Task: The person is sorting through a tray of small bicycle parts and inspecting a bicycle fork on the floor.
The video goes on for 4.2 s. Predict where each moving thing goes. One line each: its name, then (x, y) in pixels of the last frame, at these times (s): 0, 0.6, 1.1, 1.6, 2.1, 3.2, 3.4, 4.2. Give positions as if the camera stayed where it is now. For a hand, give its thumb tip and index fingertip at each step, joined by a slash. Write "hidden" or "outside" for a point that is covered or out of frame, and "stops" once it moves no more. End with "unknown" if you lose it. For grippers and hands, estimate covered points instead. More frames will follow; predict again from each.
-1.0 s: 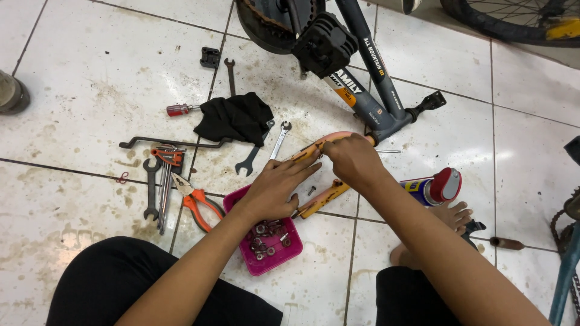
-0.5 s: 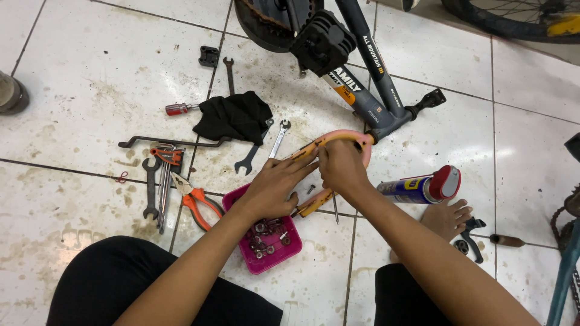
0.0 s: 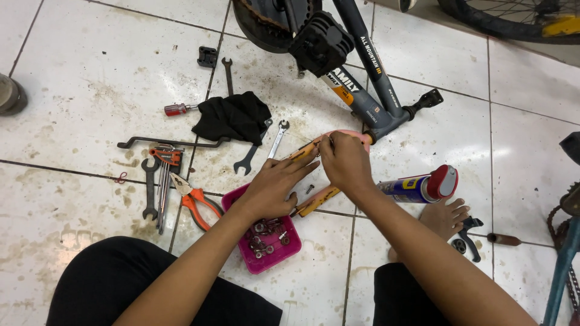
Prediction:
long silver hex key: hidden hidden (381, 158) (373, 130) (368, 129) (324, 203) (342, 200) (379, 145)
right hand: (324, 139)/(330, 156) (329, 150)/(327, 149) (332, 150)/(323, 149) (330, 146)/(324, 148) (330, 151)/(327, 153) (324, 152)/(328, 170) (322, 138)/(325, 145) (336, 147)/(325, 148)

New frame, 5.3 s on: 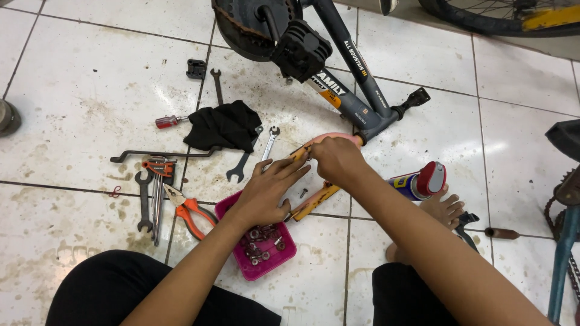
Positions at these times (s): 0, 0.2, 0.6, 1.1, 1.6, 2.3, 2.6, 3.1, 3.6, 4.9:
long silver hex key: hidden hidden hidden (370, 147) (362, 134) (335, 208) (333, 207) (354, 178) (373, 151) hidden
right hand: (325, 158)/(323, 162) (321, 163)/(321, 163) (317, 147)/(318, 154) (327, 154)/(316, 153) (323, 151)/(317, 155) (314, 162)/(319, 170) (312, 153)/(318, 168) (325, 144)/(325, 146) (326, 150)/(317, 153) (323, 165)/(323, 169)

